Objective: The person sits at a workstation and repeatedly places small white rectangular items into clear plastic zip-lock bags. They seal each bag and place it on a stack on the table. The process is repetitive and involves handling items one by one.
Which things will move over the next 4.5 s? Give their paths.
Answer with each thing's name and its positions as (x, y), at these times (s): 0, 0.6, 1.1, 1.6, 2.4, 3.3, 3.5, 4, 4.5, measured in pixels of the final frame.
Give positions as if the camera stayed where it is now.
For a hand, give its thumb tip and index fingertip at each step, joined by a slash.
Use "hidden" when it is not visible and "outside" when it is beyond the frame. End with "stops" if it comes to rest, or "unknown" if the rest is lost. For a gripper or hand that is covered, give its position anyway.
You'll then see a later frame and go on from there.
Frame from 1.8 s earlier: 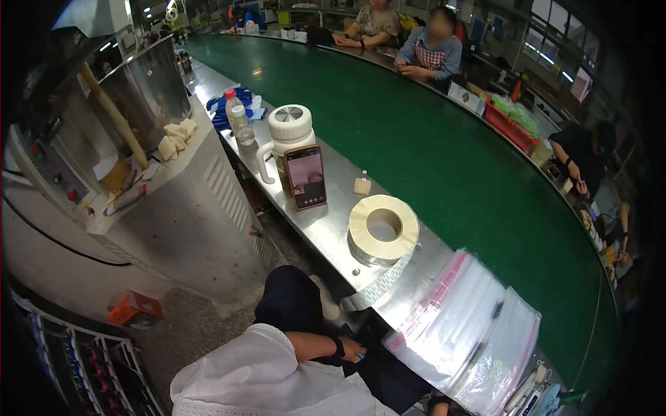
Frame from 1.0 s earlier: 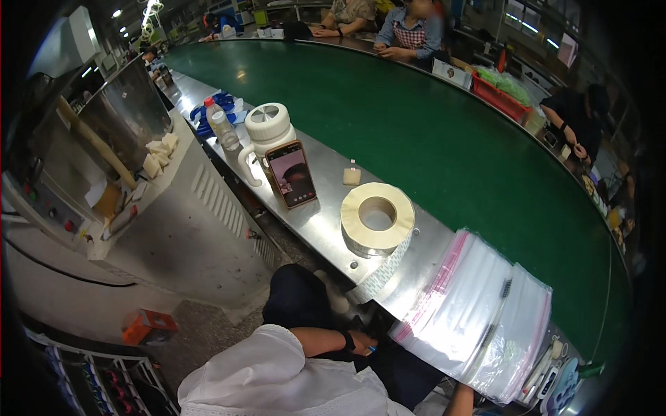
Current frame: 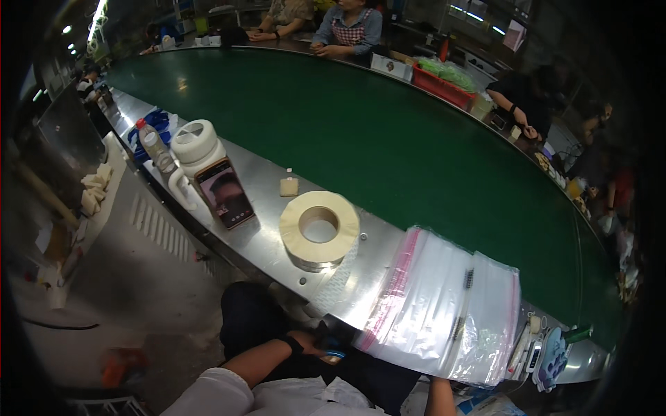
label roll's backing strip: (338, 281) (338, 281) (357, 306) (365, 321) (345, 330) (360, 314) (347, 313) (350, 306) (353, 302)
left hand: (326, 355)/(318, 343) (302, 318)/(290, 297) (337, 341)/(326, 341) (348, 341)/(354, 338) (332, 367)/(342, 341) (345, 350)/(354, 326) (339, 358)/(346, 334) (338, 354)/(337, 348) (338, 355)/(339, 348)
right hand: (426, 352)/(432, 345) (373, 369)/(375, 367) (332, 357)/(341, 345) (352, 364)/(356, 359) (349, 376)/(355, 373) (357, 369)/(355, 366) (353, 368)/(353, 365) (340, 357)/(339, 357) (342, 360)/(343, 357)

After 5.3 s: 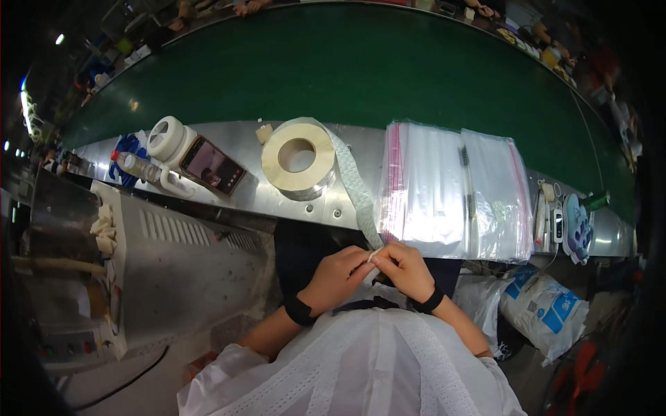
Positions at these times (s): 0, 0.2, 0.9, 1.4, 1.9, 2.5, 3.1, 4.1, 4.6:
label roll's backing strip: (360, 201) (354, 196) (332, 190) (340, 186) (340, 186) (340, 186) (340, 186) (345, 216) (347, 194)
small white label: (373, 257) (372, 267) (357, 273) (389, 250) (396, 239) (436, 204) hidden hidden hidden
clear zip-lock bag: hidden hidden hidden (423, 184) (421, 187) (427, 169) (487, 174) (498, 195) (498, 195)
left hand: (372, 267)/(373, 256) (371, 267)/(374, 256) (353, 266)/(354, 263) (376, 245)/(387, 226) (386, 231)/(390, 217) (444, 195)/(443, 206) (298, 236)/(302, 237) (360, 240)/(345, 226) (357, 242)/(357, 243)
right hand: (375, 259)/(376, 260) (378, 263)/(379, 262) (364, 266)/(368, 265) (425, 230)/(430, 227) (435, 216)/(433, 219) (445, 214)/(445, 207) (512, 215)/(508, 216) (384, 255)/(385, 255) (373, 252)/(378, 253)

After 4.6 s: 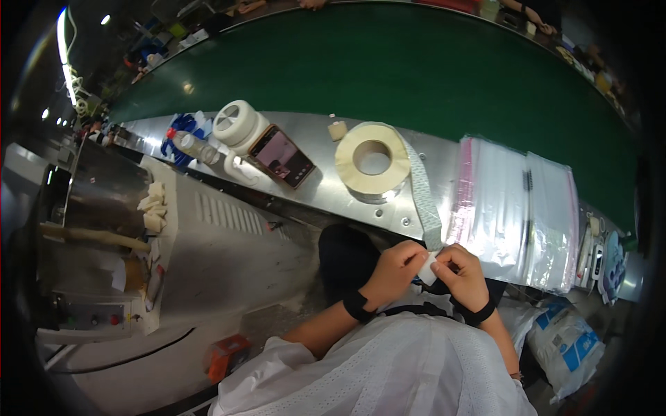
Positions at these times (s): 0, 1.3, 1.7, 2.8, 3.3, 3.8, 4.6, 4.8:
label roll's backing strip: (425, 206) (405, 199) (405, 199) (435, 242) (422, 216) (422, 231) (402, 210) (402, 210)
small white label: (428, 270) (500, 228) hidden hidden hidden hidden hidden hidden
clear zip-lock bag: (494, 210) (498, 193) (493, 208) (554, 222) stops
small white label: hidden hidden hidden hidden (427, 271) (409, 231) (462, 214) (474, 210)
left hand: (423, 254)/(421, 255) (506, 234)/(507, 235) (400, 225)/(414, 232) (382, 200)/(388, 200) (438, 276)/(431, 265) (415, 239)/(413, 237) (465, 266)/(465, 242) (461, 270)/(461, 247)
right hand: (436, 265)/(440, 267) (506, 239)/(507, 234) (504, 240)/(500, 241) (452, 286)/(458, 288) (434, 270)/(441, 271) (443, 287)/(450, 286) (475, 232)/(487, 229) (475, 231)/(485, 229)

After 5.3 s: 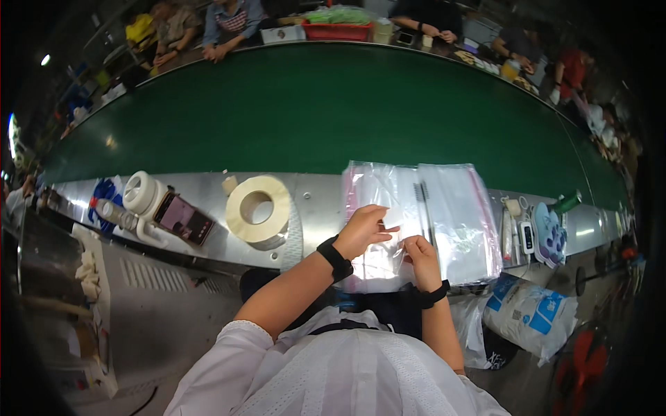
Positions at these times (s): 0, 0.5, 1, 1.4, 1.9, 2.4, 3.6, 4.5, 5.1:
label roll's backing strip: (293, 241) (293, 241) (293, 241) (315, 258) (317, 253) (312, 238) (299, 245) stops
clear zip-lock bag: (379, 218) (384, 223) (461, 202) (458, 224) stops
small white label: hidden hidden hidden hidden hidden (334, 285) (399, 221) (395, 240) (396, 224)
clear zip-lock bag: hidden hidden (382, 229) (382, 229) (382, 229) (382, 229) (381, 212) stops
left hand: (384, 214)/(390, 215) (359, 235)/(367, 239) (268, 281)/(278, 283) (310, 291)/(308, 291) (322, 274)/(324, 274) (341, 287)/(336, 283) (385, 218)/(400, 229) (393, 228)/(401, 232) (385, 221)/(400, 225)
right hand: (407, 242)/(402, 247) (375, 288)/(381, 266) (488, 251)/(487, 249) (437, 271)/(436, 268) (343, 292)/(344, 287) (340, 287)/(345, 286) (379, 263)/(379, 259) (431, 242)/(424, 247) (405, 249)/(400, 255)

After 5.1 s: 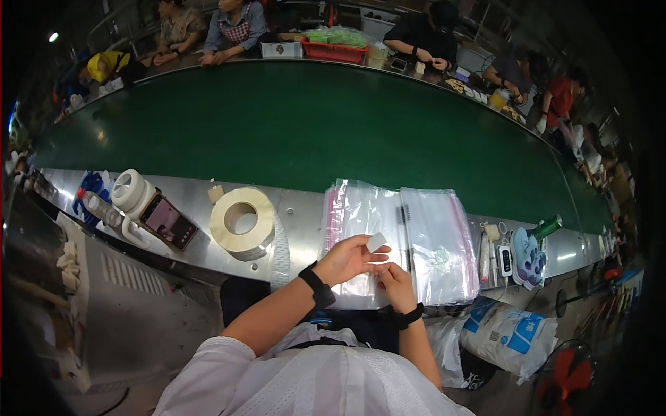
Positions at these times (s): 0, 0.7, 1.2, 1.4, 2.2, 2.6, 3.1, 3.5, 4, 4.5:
label roll's backing strip: (280, 257) (280, 257) (280, 257) (283, 257) (305, 278) (307, 255) (299, 268) (292, 249) stops
small white label: (376, 242) (379, 265) hidden hidden hidden hidden hidden hidden hidden hidden
clear zip-lock bag: (364, 229) (363, 234) (441, 244) (440, 244) (434, 245) stops
small white label: hidden hidden hidden hidden hidden (310, 317) (297, 295) (339, 301) (364, 272) (381, 261)
left hand: (365, 239)/(379, 244) (367, 251)/(375, 260) (254, 297)/(253, 290) (276, 305)/(276, 294) (258, 257)/(267, 253) (314, 319)/(314, 309) (292, 293)/(294, 292) (332, 312)/(334, 295) (354, 265)/(352, 268) (379, 253)/(384, 256)
right hand: (383, 268)/(378, 273) (365, 303)/(374, 272) (474, 292)/(469, 298) (463, 299)/(462, 302) (342, 316)/(345, 319) (318, 316)/(319, 313) (327, 324)/(329, 320) (351, 277)/(362, 271) (367, 272)/(366, 272) (389, 267)/(387, 266)

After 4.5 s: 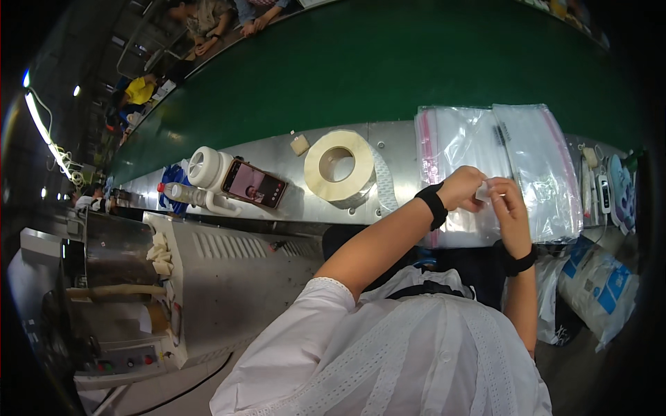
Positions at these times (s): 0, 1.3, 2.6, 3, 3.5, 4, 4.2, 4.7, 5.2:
label roll's backing strip: (385, 185) (388, 205) (382, 235) (399, 217) (381, 209) (387, 209) (387, 228) (384, 200) (384, 200)
clear zip-lock bag: (459, 163) (538, 172) stops
small white label: hidden hidden hidden hidden hidden (398, 271) (370, 249) (461, 240) (448, 238)
left hand: (480, 182)/(486, 185) (395, 239)/(398, 240) (407, 265)/(409, 267) (421, 252)/(423, 253) (396, 262)/(387, 247) (390, 265)/(388, 261) (361, 252)/(361, 251) (453, 240)/(453, 212) (440, 242)/(439, 217)
right hand: (493, 198)/(490, 196) (552, 224)/(550, 223) (417, 266)/(424, 267) (433, 252)/(431, 256) (411, 252)/(413, 254) (402, 264)/(400, 263) (417, 263)/(417, 260) (469, 203)/(478, 199) (464, 199)/(470, 200)

